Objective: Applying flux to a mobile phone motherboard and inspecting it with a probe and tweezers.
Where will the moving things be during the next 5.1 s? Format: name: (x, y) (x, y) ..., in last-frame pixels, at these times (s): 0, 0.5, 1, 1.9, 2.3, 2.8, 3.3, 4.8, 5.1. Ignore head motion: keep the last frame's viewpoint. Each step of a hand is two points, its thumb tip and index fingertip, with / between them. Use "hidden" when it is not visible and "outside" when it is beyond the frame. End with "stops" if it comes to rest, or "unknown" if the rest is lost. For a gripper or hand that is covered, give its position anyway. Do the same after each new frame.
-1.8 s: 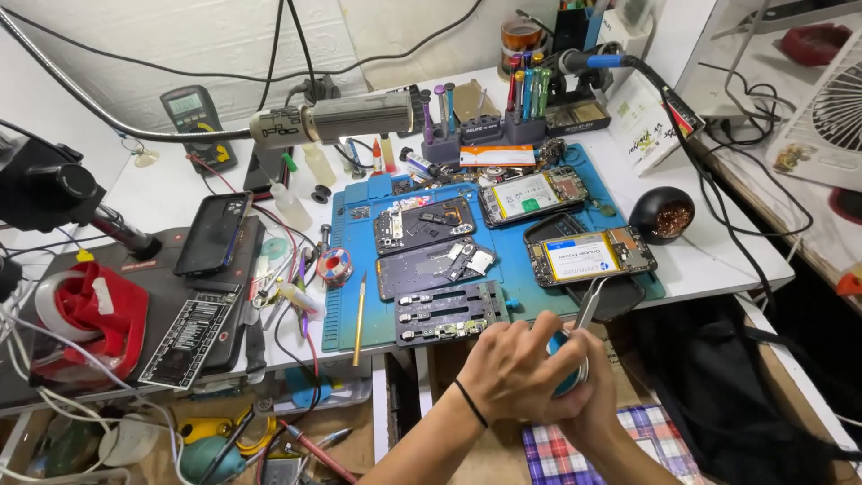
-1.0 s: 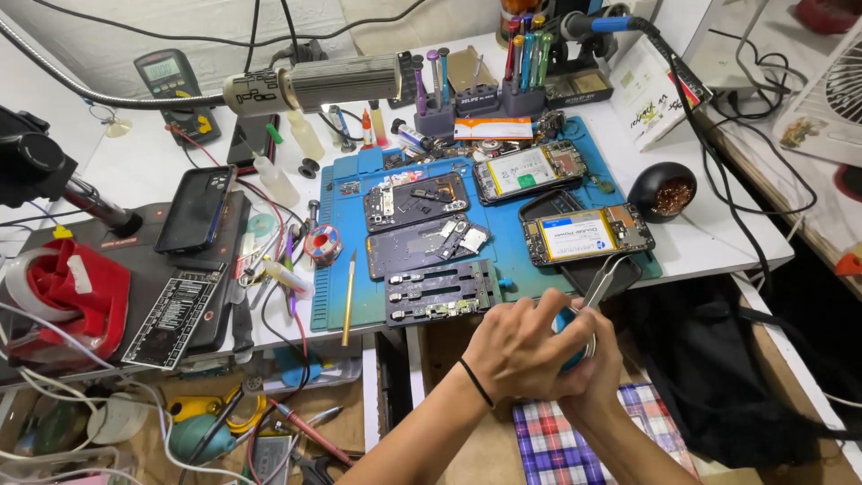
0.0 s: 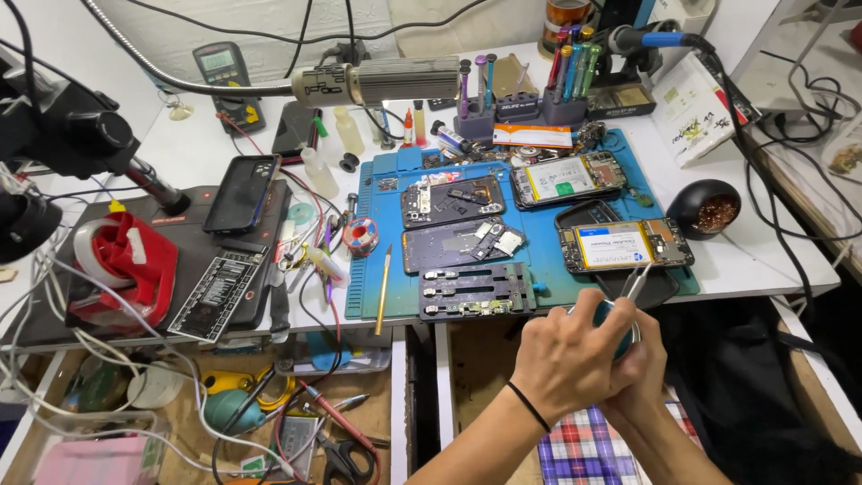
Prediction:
round metal tin of orange flux: (628, 337) (584, 343) (588, 341) (553, 382) (528, 433) (537, 370) (553, 371) (551, 362) hidden
round tin lid with blue label: (613, 327) (580, 335) (581, 336) (548, 378) (526, 430) (535, 365) (550, 367) (540, 365) hidden
curved metal tweezers: (633, 284) (613, 286) (614, 276) (552, 302) (394, 238) (377, 252) (384, 272) stops
small yellowish tube with red end: (325, 263) (317, 256) (334, 157) (340, 165) stops
left hand: (640, 341)/(621, 304) (330, 261)/(303, 238) (347, 162)/(342, 170) (505, 303)/(518, 296) (393, 264)/(410, 261) (380, 263)/(370, 269) (480, 305)/(465, 257) (563, 367)/(539, 345) (581, 334)/(554, 357)
right hand: (626, 314)/(617, 339) (609, 310)/(555, 320) (613, 305)/(552, 319) (564, 332)/(524, 345) (527, 366)/(476, 403) (548, 336)/(497, 342) (567, 326)/(515, 352) (563, 336)/(507, 338) (555, 336)/(546, 365)

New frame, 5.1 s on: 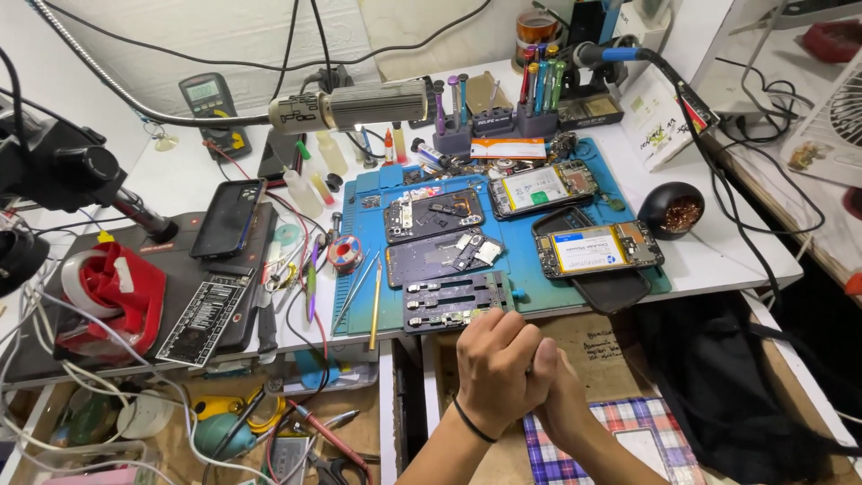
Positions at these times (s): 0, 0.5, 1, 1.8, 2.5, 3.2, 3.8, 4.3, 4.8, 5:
round metal tin of orange flux: hidden hidden hidden (539, 398) (550, 345) (589, 334) (578, 338) (578, 338) (571, 339) (571, 339)
round tin lid with blue label: hidden hidden hidden hidden (537, 372) (549, 361) (359, 302) (355, 294) (340, 306) (341, 308)
left hand: (547, 335)/(525, 359) (532, 341)/(511, 368) (538, 336)/(515, 355) (556, 341)/(521, 359) (558, 379)/(525, 365) (577, 397)/(537, 317) (376, 309)/(345, 297) (373, 300)/(337, 290) (359, 322)/(320, 304) (353, 324)/(328, 293)
right hand: (533, 340)/(526, 369) (514, 352)/(514, 370) (538, 338)/(528, 379) (537, 332)/(513, 364) (578, 319)/(529, 315) (609, 312)/(568, 304) (593, 315)/(559, 307) (594, 316)/(557, 309) (588, 314)/(550, 309) (585, 315)/(548, 310)

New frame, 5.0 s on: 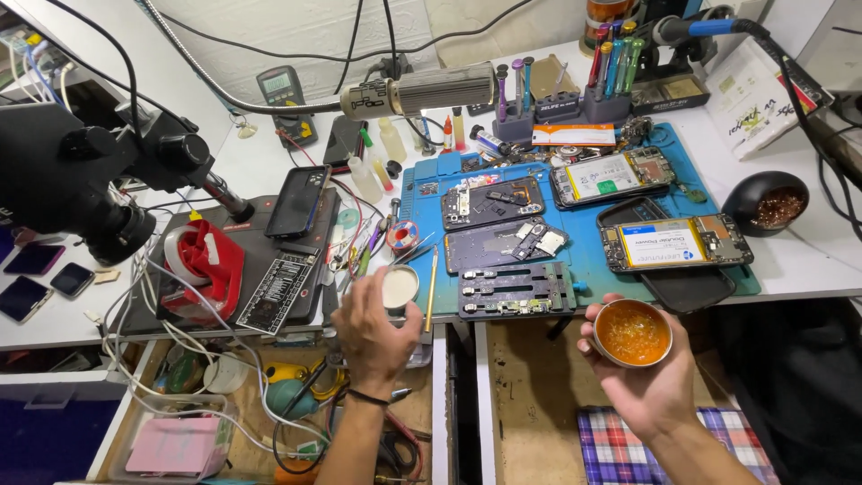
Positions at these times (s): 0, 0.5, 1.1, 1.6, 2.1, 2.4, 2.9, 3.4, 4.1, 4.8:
round metal tin of orange flux: (633, 333) (624, 336) (621, 334) (626, 336) (629, 335) (627, 333) (612, 333) (613, 334) (613, 338) (603, 322)
curved metal tweezers: (415, 249) (415, 249) (415, 249) (415, 249) (415, 249) (399, 241) (363, 260) (460, 316) (525, 343) (438, 331)
left hand: (408, 303)/(386, 273) (432, 308)/(417, 306) (390, 255)/(388, 254) (398, 256)/(386, 258) (396, 248)/(382, 264) (397, 243)/(389, 249) (306, 252)/(309, 234) (386, 337)/(395, 304) (509, 363)/(524, 341) (452, 362)/(455, 346)
right hand: (651, 309)/(608, 302) (648, 310)/(598, 304) (640, 309)/(593, 303) (648, 311)/(599, 303) (654, 309)/(603, 303) (649, 307)/(601, 301) (642, 305)/(589, 304) (637, 309)/(588, 304) (640, 309)/(584, 308) (634, 290)/(576, 289)

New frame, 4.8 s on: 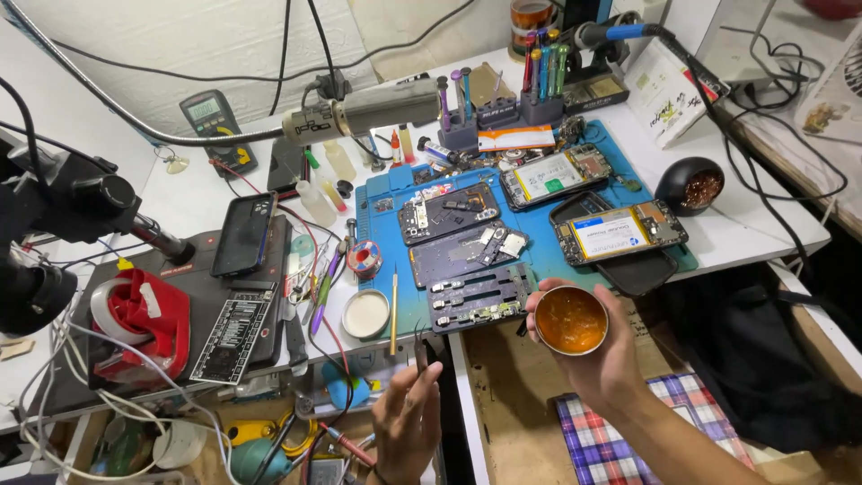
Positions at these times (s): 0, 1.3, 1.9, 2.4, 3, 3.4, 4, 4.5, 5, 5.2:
round metal tin of orange flux: (571, 319) (564, 309) (541, 331) (572, 316) (572, 322) (557, 322) (536, 343) stops
curved metal tweezers: (422, 361) (410, 345) (472, 364) (434, 348) (443, 347) (486, 332) (507, 357) stops
left hand: (433, 381)/(434, 366) (438, 331)/(441, 319) (486, 351)/(490, 343) (456, 330)/(458, 327) (459, 325)/(466, 331) (474, 341)/(476, 332) (502, 357)/(508, 357) (500, 354)/(505, 351) (493, 350)/(501, 346) (500, 348)/(507, 347)
right hand: (595, 285)/(542, 291) (587, 280)/(541, 282) (566, 298)/(518, 307) (603, 291)/(555, 289) (601, 296)/(555, 296) (585, 294)/(536, 297) (562, 309)/(509, 318) stops

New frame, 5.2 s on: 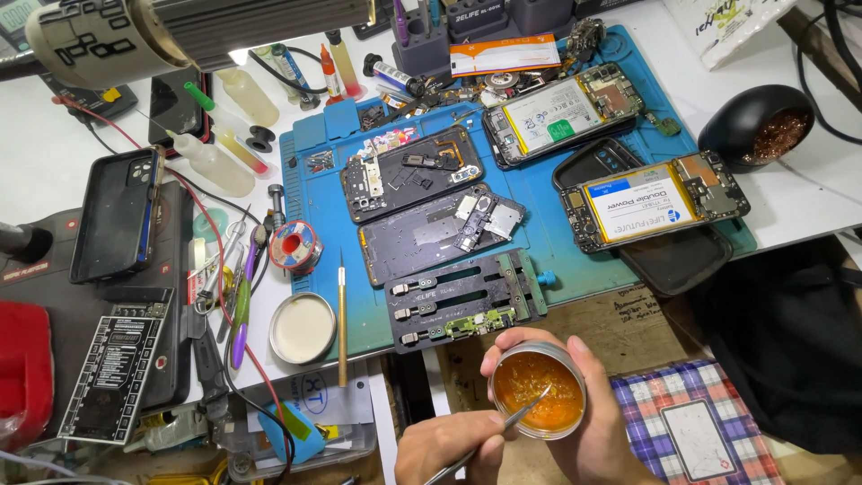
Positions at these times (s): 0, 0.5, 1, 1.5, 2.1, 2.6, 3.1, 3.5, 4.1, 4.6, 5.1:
round metal tin of orange flux: (537, 391) (538, 391) (538, 391) (548, 374) (560, 365) (561, 365) (560, 365) (560, 365) (549, 373) stops
curved metal tweezers: (498, 432) (503, 423) (430, 436) (377, 410) (396, 393) (407, 395) (406, 401) (409, 400) (498, 413) (484, 420) (477, 433)
left hand: (497, 434)/(506, 419) (489, 433)/(495, 416) (450, 416)/(471, 413) (399, 386)/(411, 379) (424, 370)/(436, 363) (438, 370)/(442, 365) (439, 371)/(445, 369) (440, 371)/(443, 366) (499, 415)/(507, 413) (496, 412)/(503, 405) (494, 415)/(502, 408)
right hand: (574, 338)/(498, 349) (574, 339)/(498, 350) (576, 338)/(498, 349) (589, 328)/(513, 331) (603, 323)/(530, 322) (603, 323)/(531, 321) (604, 323)/(530, 322) (603, 324)/(531, 321) (590, 327)/(515, 332) (584, 330)/(507, 337) (584, 330)/(508, 342)

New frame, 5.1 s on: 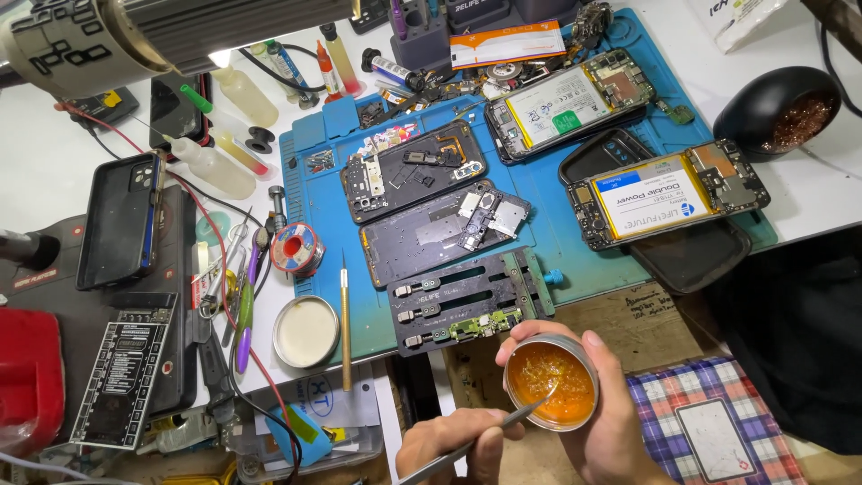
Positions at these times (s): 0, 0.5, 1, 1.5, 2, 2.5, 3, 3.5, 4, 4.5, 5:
round metal tin of orange flux: (552, 383) (549, 377) (546, 383) (548, 379) (552, 375) (554, 373) (575, 359) (576, 359) stops
curved metal tweezers: (478, 442) (463, 432) (491, 440) (460, 438) (498, 436) (490, 443) (457, 425) (445, 427) (377, 363) (393, 314) (400, 303)
left hand: (496, 424)/(504, 415) (456, 437)/(464, 415) (515, 427)/(519, 420) (460, 435)/(477, 418) (510, 427)/(520, 414) (491, 439)/(506, 427) (480, 398)/(476, 380) (468, 394)/(468, 379) (408, 354)/(424, 346) (434, 315)/(442, 321) (446, 311)/(449, 314)
right hand: (590, 332)/(512, 344) (588, 327)/(514, 335) (584, 332)/(509, 342) (588, 329)/(513, 337) (594, 329)/(518, 334) (599, 328)/(521, 331) (630, 323)/(550, 314) stops

